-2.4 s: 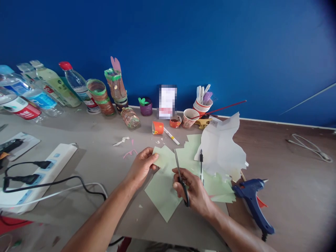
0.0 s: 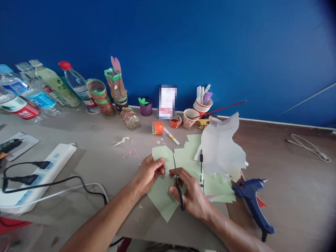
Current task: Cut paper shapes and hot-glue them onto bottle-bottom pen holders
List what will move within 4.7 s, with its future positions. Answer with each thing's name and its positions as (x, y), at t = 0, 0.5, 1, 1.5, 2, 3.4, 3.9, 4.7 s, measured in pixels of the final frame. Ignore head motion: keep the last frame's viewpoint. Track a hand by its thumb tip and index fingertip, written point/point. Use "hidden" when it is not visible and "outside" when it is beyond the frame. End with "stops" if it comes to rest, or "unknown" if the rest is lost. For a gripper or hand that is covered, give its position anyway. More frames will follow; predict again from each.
small light green paper cutout: (161, 155) (162, 156) (163, 156) (164, 159) (165, 160) (165, 161) stops
left hand: (166, 158)/(163, 164) (168, 160)/(165, 164) (170, 162)/(169, 165) (172, 164)/(170, 168) (172, 165)/(169, 170) (170, 168)/(168, 170) (171, 171)/(168, 172) (167, 169)/(163, 172)
right hand: (170, 187)/(169, 176) (170, 188)/(169, 181) (169, 186)/(167, 177) (170, 185)/(168, 178) (169, 184)/(169, 178) (169, 185)/(170, 182) (169, 185)/(172, 185) (171, 185)/(171, 181)

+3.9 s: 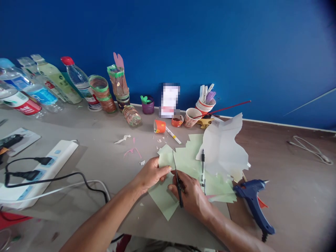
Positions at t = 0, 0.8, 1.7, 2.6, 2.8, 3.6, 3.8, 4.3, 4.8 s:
black-handled scissors: (177, 180) (179, 179) (179, 178) (179, 178) (179, 179) (179, 179) (178, 179) (176, 181) (173, 185)
small light green paper cutout: (167, 161) (168, 162) (169, 162) (168, 162) (168, 160) (168, 160) (166, 158) (163, 155) (161, 157)
left hand: (173, 169)/(170, 171) (169, 167)/(165, 170) (171, 168)/(169, 172) (170, 162)/(163, 167) (168, 160)/(161, 165) (168, 160)/(163, 166) (165, 157)/(164, 162) (163, 153)/(163, 158) (163, 153)/(161, 158)
right hand: (171, 184)/(173, 184) (172, 184)/(172, 180) (173, 184)/(177, 185) (173, 183)/(172, 176) (173, 183)/(172, 176) (172, 183)/(172, 175) (172, 184)/(171, 178) (171, 188)/(170, 182) (170, 194)/(173, 195)

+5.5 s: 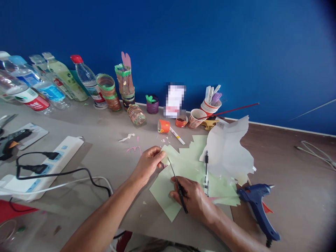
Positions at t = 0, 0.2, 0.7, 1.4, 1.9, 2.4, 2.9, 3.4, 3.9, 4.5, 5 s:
black-handled scissors: (177, 184) (177, 184) (177, 184) (181, 181) (182, 180) stops
small light green paper cutout: (165, 157) (166, 157) (169, 159) (176, 162) (179, 164) (179, 167) (180, 167) (181, 168) (181, 167) (181, 167) (174, 162)
left hand: (166, 152)/(164, 158) (168, 153)/(165, 159) (171, 157)/(166, 159) (176, 162)/(170, 165) (178, 165)/(173, 169) (180, 168)/(175, 171) (179, 161)/(173, 172) (180, 166)/(172, 172) (179, 168)/(171, 173) (178, 167)/(172, 172) (171, 157)/(169, 162)
right hand: (173, 192)/(173, 189) (174, 192)/(174, 189) (173, 192)/(171, 185) (176, 189)/(181, 189) (175, 189)/(180, 189) (176, 185)/(182, 188) (177, 188)/(182, 190) (179, 187)/(182, 189) (180, 185)/(183, 189) (179, 184)/(183, 189) (178, 185)/(175, 181)

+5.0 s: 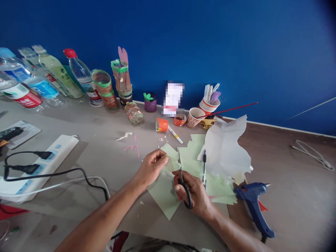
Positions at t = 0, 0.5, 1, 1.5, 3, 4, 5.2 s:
black-handled scissors: (182, 179) (176, 182) (174, 186) (174, 186) (175, 183) (183, 179) (186, 178)
small light green paper cutout: (172, 162) (165, 159) (162, 161) (162, 161) (164, 162) (179, 165) (180, 165)
left hand: (169, 157)/(167, 162) (166, 152)/(163, 158) (166, 152)/(166, 157) (165, 152)/(165, 158) (165, 152)/(165, 155) (176, 163)/(171, 167) (174, 165)/(170, 169)
right hand: (175, 185)/(173, 180) (170, 191)/(171, 187) (168, 196)/(176, 199) (168, 196)/(175, 199) (169, 195)/(169, 188) (176, 182)/(179, 185) (180, 179)/(182, 186)

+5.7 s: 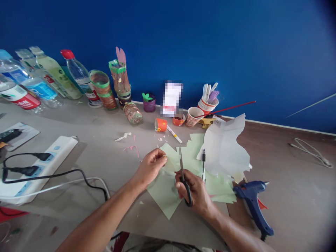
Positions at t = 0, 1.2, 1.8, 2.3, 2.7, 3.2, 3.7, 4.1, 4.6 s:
black-handled scissors: (183, 177) (176, 183) (177, 182) (183, 177) (185, 176) (183, 174) (176, 173) (174, 177) (174, 183)
small light green paper cutout: (170, 162) (163, 161) (164, 163) (163, 158) (161, 156) (160, 156) (154, 151) (152, 150) hidden
left hand: (168, 157)/(166, 161) (164, 151)/(161, 153) (165, 153)/(163, 156) (161, 150)/(160, 152) (161, 147)/(158, 151) (159, 147)/(157, 151) (153, 143)/(150, 145) (149, 141)/(147, 145) unknown
right hand: (175, 182)/(178, 185) (170, 191)/(171, 188) (170, 191)/(171, 186) (176, 181)/(175, 175) (177, 181)/(176, 171) (178, 178)/(180, 163) (177, 181)/(176, 167) (176, 184)/(174, 175) (181, 200)/(171, 172)

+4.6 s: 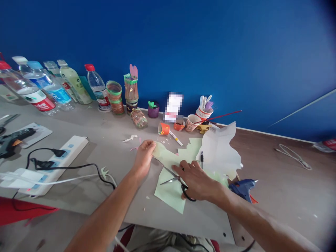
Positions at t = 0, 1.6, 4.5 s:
small light green paper cutout: hidden (172, 147) (142, 131)
brown patterned bottle-bottom holder: (139, 118) (139, 118) (158, 140)
right hand: (183, 195)/(174, 171) (173, 152)/(176, 156) (161, 149)/(163, 137)

